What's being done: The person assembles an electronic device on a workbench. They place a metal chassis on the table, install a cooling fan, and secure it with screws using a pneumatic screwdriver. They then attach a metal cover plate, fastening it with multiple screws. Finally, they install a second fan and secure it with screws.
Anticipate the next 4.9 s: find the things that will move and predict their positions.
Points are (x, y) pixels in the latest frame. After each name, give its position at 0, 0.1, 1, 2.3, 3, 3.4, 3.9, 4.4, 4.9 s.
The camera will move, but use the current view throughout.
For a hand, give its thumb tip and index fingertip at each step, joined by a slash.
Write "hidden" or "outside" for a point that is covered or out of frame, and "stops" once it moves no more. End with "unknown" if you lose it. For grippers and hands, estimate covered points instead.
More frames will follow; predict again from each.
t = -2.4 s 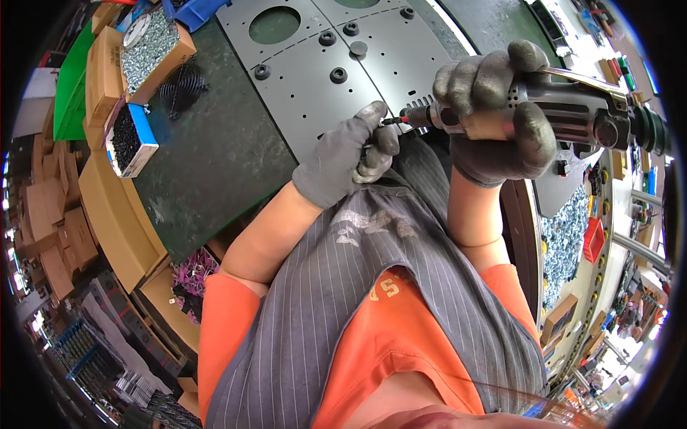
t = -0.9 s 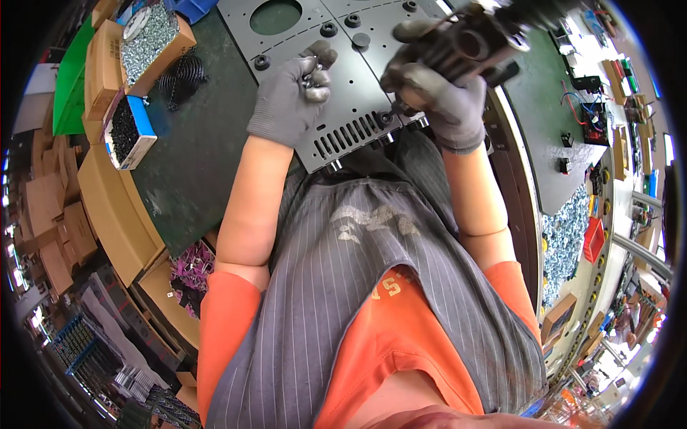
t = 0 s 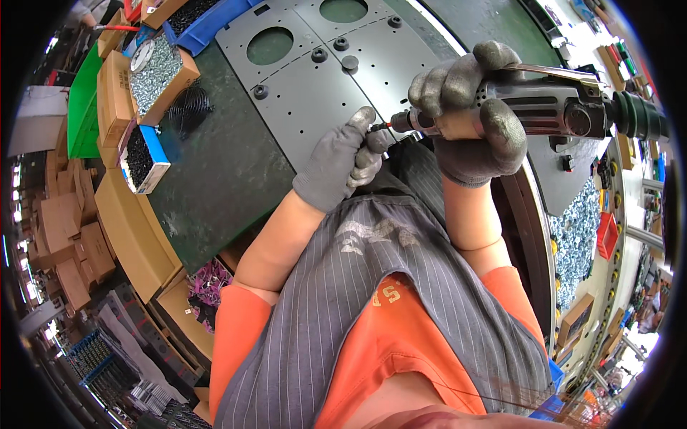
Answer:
pneumatic screwdriver: (521, 109) (526, 103) (479, 99) (309, 108) (395, 138) (400, 134) (390, 134) (387, 123) (396, 121)
left hand: (359, 107)/(380, 145) (368, 108)/(384, 138) (316, 133)/(299, 124) (329, 180)/(319, 167) (153, 65)/(167, 62) (134, 65)/(143, 66) (161, 77)/(158, 78) (164, 79)/(164, 75) (163, 86)/(166, 78)
right hand: (504, 114)/(481, 33) (520, 103)/(496, 33) (471, 93)/(435, 44) (282, 164)/(264, 125) (402, 183)/(389, 119) (379, 173)/(383, 123) (372, 168)/(372, 119) (369, 151)/(374, 109) (376, 156)/(379, 111)

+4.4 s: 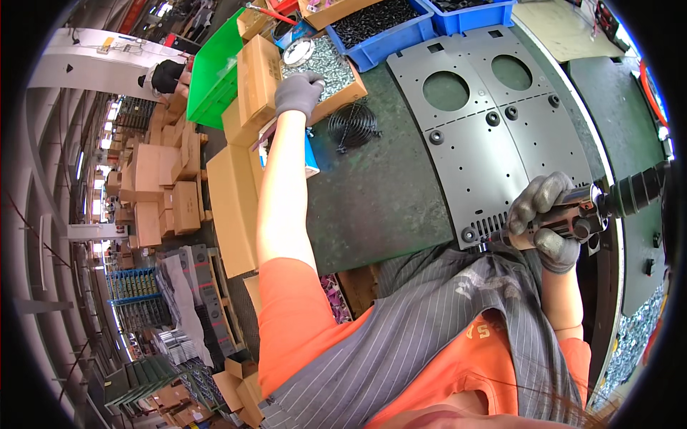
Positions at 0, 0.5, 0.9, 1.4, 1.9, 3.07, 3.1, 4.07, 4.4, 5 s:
pneumatic screwdriver: (556, 221) (560, 220) (564, 216) (575, 222) (600, 227) (553, 54) (544, 49) (494, 37) (531, 48) (541, 162)
left hand: (320, 83)/(319, 79) (316, 90)/(320, 83) (309, 79)/(305, 76) (323, 76)/(324, 68) (476, 218)/(484, 210) (369, 182)/(370, 169) (351, 177)/(351, 166) (294, 158)/(291, 151) (288, 151)/(284, 145) (293, 142)/(288, 140)
right hand: (542, 243)/(546, 202) (542, 246)/(548, 204) (548, 240)/(549, 196) (559, 241)/(565, 193) (612, 245)/(630, 178) (538, 40)/(541, 22) (531, 36)/(535, 18) (476, 35)/(474, 15) (516, 40)/(507, 9) (539, 169)/(536, 108)

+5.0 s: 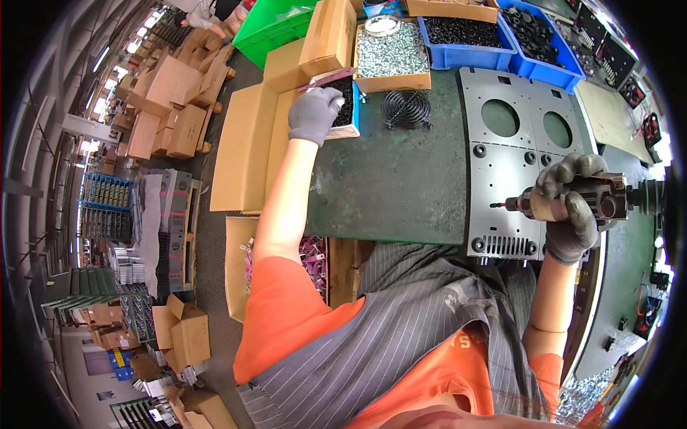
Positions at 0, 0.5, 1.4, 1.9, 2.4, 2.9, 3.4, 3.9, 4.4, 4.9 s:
pneumatic screwdriver: (574, 201) (573, 218) (613, 262) (615, 265) (611, 260) (623, 221) (628, 138) (624, 131) (615, 123) (636, 292)
left hand: (342, 100)/(337, 96) (326, 86)/(321, 87) (504, 188)/(498, 211) (518, 199)/(507, 212) (518, 196)/(505, 209) (507, 202)/(505, 204) (485, 222)/(484, 218) (490, 224)/(484, 219) (487, 222)/(485, 218) (480, 217)/(482, 215)
right hand: (572, 204)/(584, 160) (566, 223)/(578, 179) (611, 277)/(643, 234) (615, 283)/(641, 243) (608, 276)/(632, 243) (633, 228)/(642, 185) (623, 121)/(630, 118) (617, 117)/(622, 109) (609, 110)/(615, 96) (632, 284)/(643, 267)

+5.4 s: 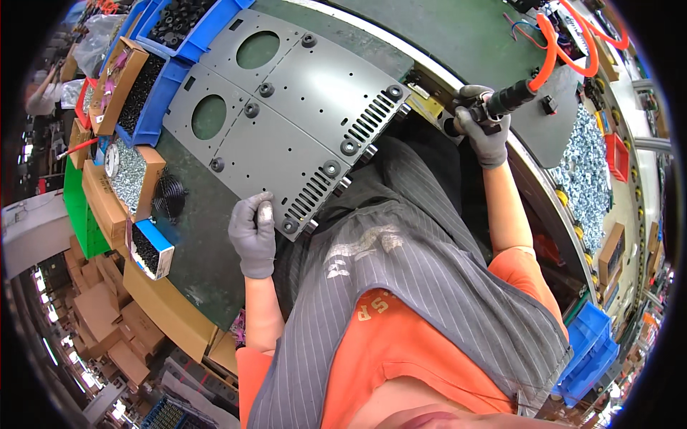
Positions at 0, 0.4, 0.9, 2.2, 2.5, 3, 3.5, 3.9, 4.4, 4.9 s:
gray metal chassis: (255, 153) (255, 153) (255, 153) (255, 153) (255, 153) (255, 153) (267, 153) (255, 158) (265, 202) (104, 300)
gray metal chassis: (313, 84) (313, 84) (313, 84) (313, 84) (313, 84) (313, 84) (313, 84) (313, 84) (393, 89) (263, 10)
left hand: (266, 203)/(266, 197) (265, 204)/(265, 197) (264, 204)/(265, 199) (249, 203)/(248, 197) (251, 202)/(249, 195) (267, 201)/(265, 196) (278, 195)/(276, 190) (211, 177)/(213, 168) (147, 157)/(164, 151) (95, 179)/(63, 199)
right hand: (462, 111)/(465, 93) (449, 114)/(458, 91) (459, 166)/(461, 145) (403, 130)/(412, 107) (397, 128)/(409, 107) (407, 120)/(409, 96) (229, 98)/(237, 65) (222, 92)/(208, 39) (210, 14)/(213, 12) unknown

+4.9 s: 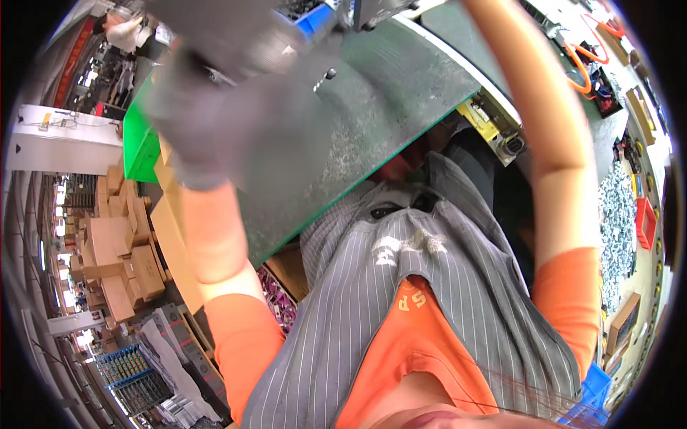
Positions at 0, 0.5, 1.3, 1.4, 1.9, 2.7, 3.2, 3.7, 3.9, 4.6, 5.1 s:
gray metal chassis: (252, 70) (315, 127) (335, 130) (338, 116) (332, 103) (383, 73) stops
gray metal chassis: (381, 11) (408, 70) (396, 73) (390, 67) (392, 60) (415, 41) (417, 33) (412, 35) (413, 38) (397, 45) (388, 53)
red rocker switch: (581, 141) (581, 141) (581, 141) (581, 141) (581, 141) (589, 142) (461, 43) (454, 40) (455, 36) (459, 29) (459, 29)
left hand: (270, 33)/(232, 31) (296, 188)/(286, 176) (346, 187)/(335, 173) (357, 172)/(348, 160) (356, 163)/(352, 153) (352, 48)/(354, 27) (445, 46)/(422, 33) (452, 52)/(417, 37) (449, 45)/(413, 37) (439, 38)/(411, 34) (406, 22)/(392, 23)

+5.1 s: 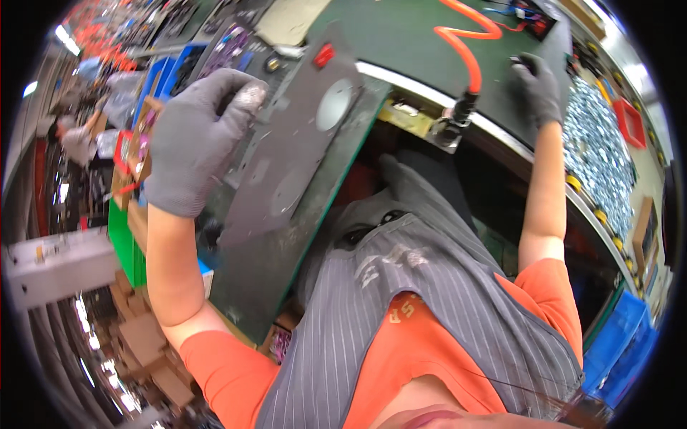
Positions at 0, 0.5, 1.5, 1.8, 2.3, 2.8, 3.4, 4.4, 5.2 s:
gray metal chassis: (252, 177) (233, 193) (229, 168) (232, 161) (261, 176) stops
red rocker switch: (523, 64) (290, 177) (260, 175) (259, 159) (261, 174) stops
black cooling fan: hidden hidden hidden hidden hidden (222, 294) (222, 294) (195, 274) (282, 162)
black cooling fan: hidden hidden hidden hidden hidden (241, 303) (242, 291) (209, 296) (304, 85)
left hand: (257, 93)/(253, 93) (256, 220)/(242, 203) (278, 180)/(255, 183) (267, 173)/(250, 178) (151, 230)/(146, 217) (235, 328)/(235, 332) (250, 287)/(238, 289) (183, 289)/(187, 274) (238, 192)/(224, 180)
right hand: (519, 63)/(522, 52) (301, 193)/(298, 171) (278, 157)/(252, 127) (279, 156)/(266, 124) (287, 143)/(274, 120) (294, 128)/(284, 94) (297, 98)/(299, 60) (290, 142)/(277, 105) (470, 92)/(456, 110)

